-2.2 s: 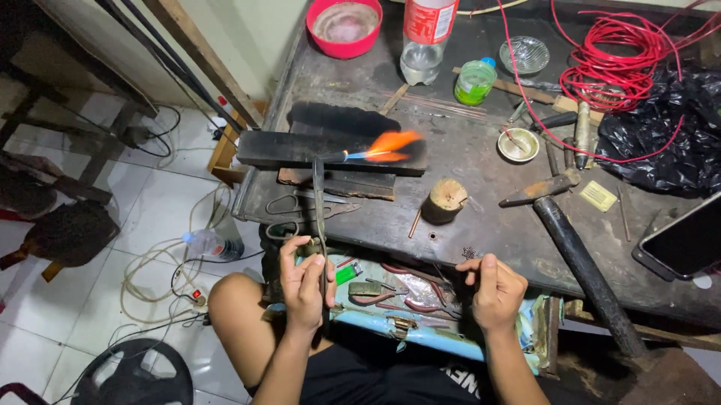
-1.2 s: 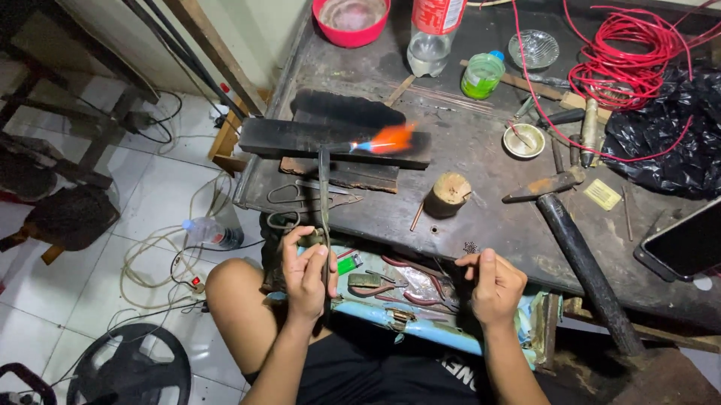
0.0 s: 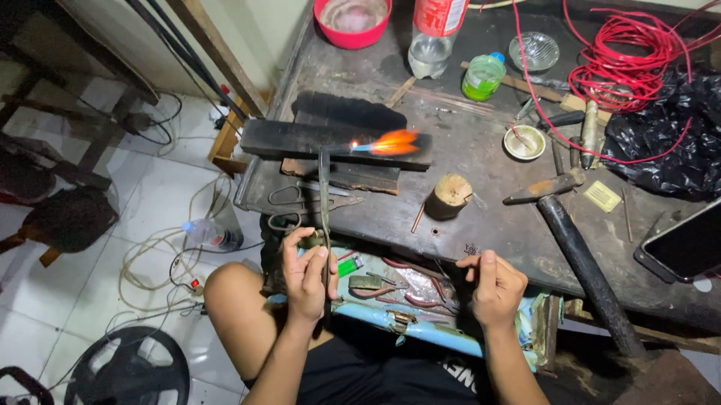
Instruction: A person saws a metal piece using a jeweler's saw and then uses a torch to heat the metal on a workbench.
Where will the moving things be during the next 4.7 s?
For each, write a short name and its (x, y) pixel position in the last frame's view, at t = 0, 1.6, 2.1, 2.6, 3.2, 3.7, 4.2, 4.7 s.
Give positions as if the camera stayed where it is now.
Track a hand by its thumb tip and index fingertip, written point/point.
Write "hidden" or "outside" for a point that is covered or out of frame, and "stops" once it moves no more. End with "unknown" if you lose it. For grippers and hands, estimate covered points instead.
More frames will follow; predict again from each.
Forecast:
gas torch with black hose: (326, 222) (325, 218) (316, 220) (187, 105) hidden hidden hidden hidden
left hand: (320, 251)/(311, 228) (319, 246)/(311, 223) (309, 246)/(297, 224) (182, 107)/(169, 73) (217, 136)/(216, 130) (316, 193)/(321, 191) (323, 182)/(319, 185) (309, 175)/(309, 181)

